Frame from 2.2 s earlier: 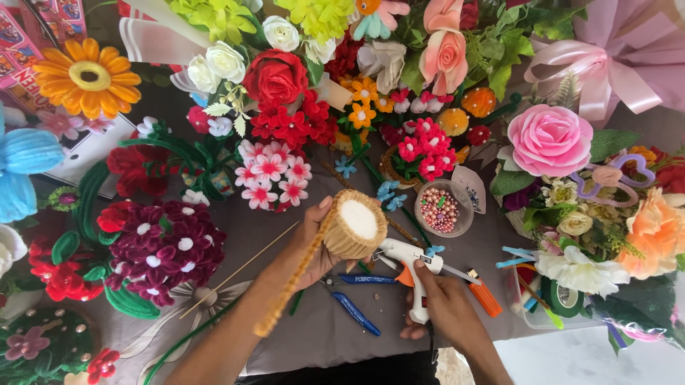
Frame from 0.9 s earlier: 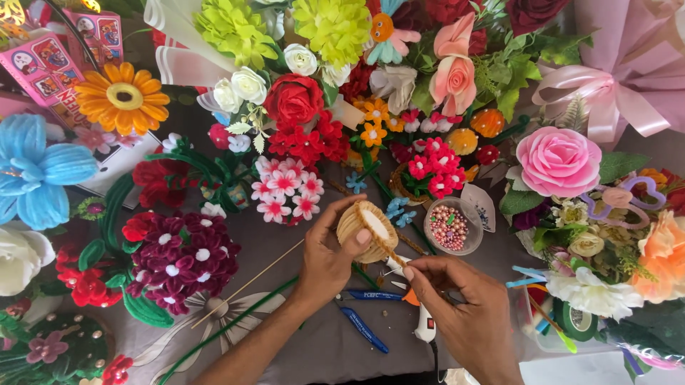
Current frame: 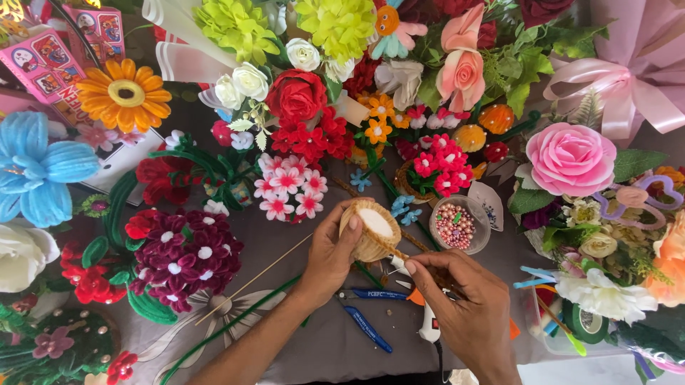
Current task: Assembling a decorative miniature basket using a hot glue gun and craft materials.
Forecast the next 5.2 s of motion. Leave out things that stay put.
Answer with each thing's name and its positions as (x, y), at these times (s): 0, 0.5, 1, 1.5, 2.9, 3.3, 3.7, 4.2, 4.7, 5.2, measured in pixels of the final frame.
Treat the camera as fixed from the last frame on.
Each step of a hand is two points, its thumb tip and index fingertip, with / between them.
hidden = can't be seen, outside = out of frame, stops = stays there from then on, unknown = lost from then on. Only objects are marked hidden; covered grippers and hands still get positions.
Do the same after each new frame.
tan pipe-cleaner miniature basket: (370, 231) (374, 233) (374, 235) (374, 238) (369, 243) (369, 246) stops
left hand: (357, 219)/(372, 206) (352, 214)/(379, 213) (349, 211)/(386, 222) (347, 209)/(392, 220) (346, 208)/(397, 230) (349, 211)/(396, 234) (349, 212)/(398, 235) stops

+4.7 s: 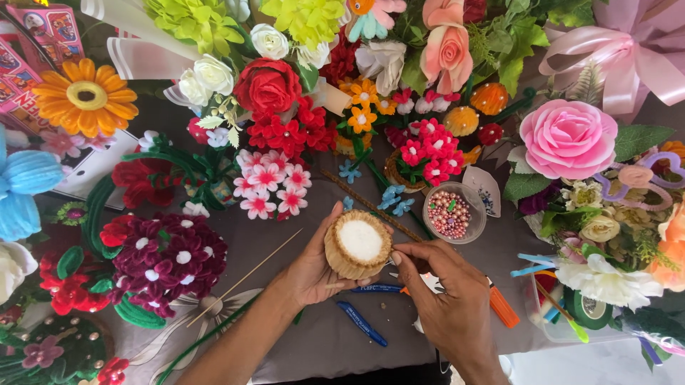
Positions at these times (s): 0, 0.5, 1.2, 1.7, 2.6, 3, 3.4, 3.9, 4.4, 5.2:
tan pipe-cleaner miniature basket: (358, 245) (358, 245) (360, 244) (366, 243) (362, 242) (361, 242) (360, 240) (360, 240) (362, 240) (347, 225)
left hand: (338, 207)/(390, 232) (339, 208)/(388, 234) (340, 207)/(391, 228) (345, 206)/(391, 220) (341, 208)/(375, 224) (338, 208)/(372, 224) (336, 205)/(374, 225) (334, 208)/(369, 219) (337, 206)/(368, 217) (297, 198)/(371, 214)
right hand: (398, 259)/(395, 250) (398, 259)/(396, 248) (400, 257)/(396, 247) (402, 265)/(401, 249) (397, 264)/(395, 253) (393, 262)/(390, 255) (392, 261)/(390, 252) (395, 263)/(394, 254) (394, 259)/(394, 255) (371, 310)/(386, 276)

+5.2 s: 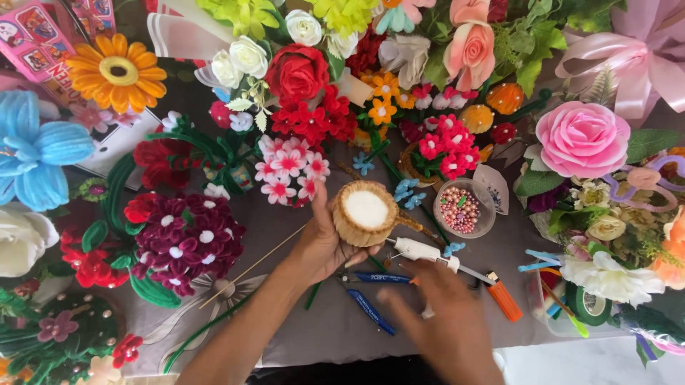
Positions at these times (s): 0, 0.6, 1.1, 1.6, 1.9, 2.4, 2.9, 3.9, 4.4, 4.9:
tan pipe-cleaner miniature basket: (365, 213) (368, 219) (363, 215) (362, 207) (368, 218) (369, 213) (375, 216) (382, 221) stops
blue-handled cutting pliers: (368, 292) (361, 291) (353, 305) (417, 310) (429, 276) (429, 261) (427, 260) (430, 266) (434, 268) (430, 262)
left hand: (319, 184)/(387, 204) (368, 237)/(390, 215) (328, 195)/(386, 205) (340, 186)/(387, 195) (366, 219)/(382, 193) (392, 241)/(374, 184) (397, 244)/(381, 188) (403, 248)/(389, 196) (404, 246)/(391, 197) (401, 242)/(389, 196)
right hand: (384, 297)/(399, 265) (373, 315)/(374, 273) (353, 338)/(369, 298) (427, 326)/(405, 300) (426, 292)/(432, 255) (421, 272)/(437, 239) (420, 270)/(433, 240) (418, 272)/(431, 250) stops

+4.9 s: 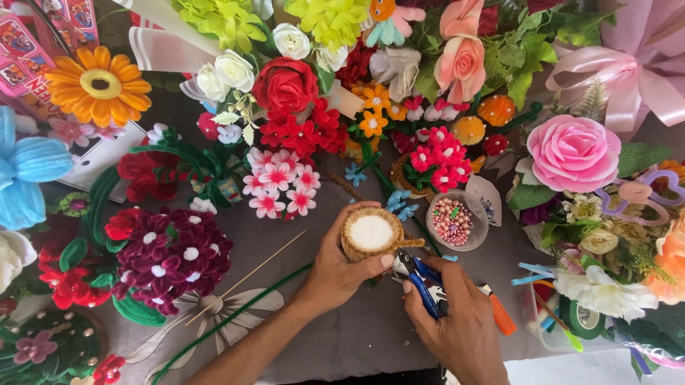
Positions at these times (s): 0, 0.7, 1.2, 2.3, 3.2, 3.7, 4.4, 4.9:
tan pipe-cleaner miniature basket: (371, 233) (359, 224) (356, 228) (370, 236) (377, 242) (377, 244) (387, 257) (405, 254)
blue-handled cutting pliers: (422, 278) (423, 298) (332, 327) (344, 331) stops
left hand: (391, 258)/(380, 210) (380, 248)/(365, 198) (358, 226)/(363, 204) (387, 257)/(379, 212) (378, 259)/(382, 211) (383, 262)/(385, 215) (391, 275)/(399, 229) (351, 237)/(374, 198)
right hand: (410, 284)/(424, 262) (405, 303)/(424, 279) (320, 337)/(343, 307) (399, 266)/(403, 253) (401, 284)/(422, 229) (391, 271)/(407, 225) (388, 290)/(410, 230) (398, 283)/(431, 230)

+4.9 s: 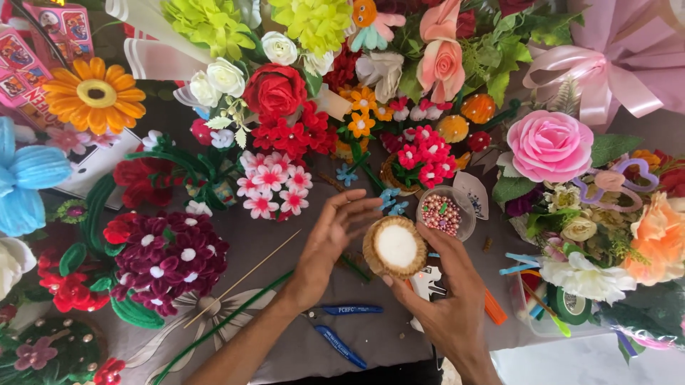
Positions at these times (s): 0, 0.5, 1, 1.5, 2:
tan pipe-cleaner miniature basket: (395, 247) (374, 251) (365, 242) (358, 240) (353, 233)
white hot glue gun: (425, 281) (425, 281) (425, 281) (412, 276) (480, 298)
left hand: (342, 231)/(364, 194) (352, 215)/(393, 223) (334, 211)/(373, 214) (328, 206)/(380, 233) (321, 199)/(369, 204)
right hand: (389, 275)/(419, 222) (361, 301)/(399, 228) (418, 303)/(445, 302) (411, 303)/(425, 304) (473, 328)/(504, 286)

